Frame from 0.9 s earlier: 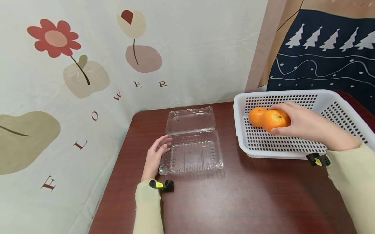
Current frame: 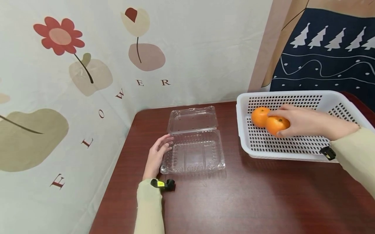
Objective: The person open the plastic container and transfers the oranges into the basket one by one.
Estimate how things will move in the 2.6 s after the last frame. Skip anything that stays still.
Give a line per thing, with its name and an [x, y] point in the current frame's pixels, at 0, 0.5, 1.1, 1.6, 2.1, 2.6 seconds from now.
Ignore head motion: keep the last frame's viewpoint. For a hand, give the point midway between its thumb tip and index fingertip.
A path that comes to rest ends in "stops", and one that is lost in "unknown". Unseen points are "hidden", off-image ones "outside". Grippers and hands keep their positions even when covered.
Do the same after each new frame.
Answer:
orange: [278, 125] [272, 128] [276, 130] [280, 133] stops
right hand: [268, 126] [263, 129] [267, 130] [268, 133] [269, 135] [272, 135]

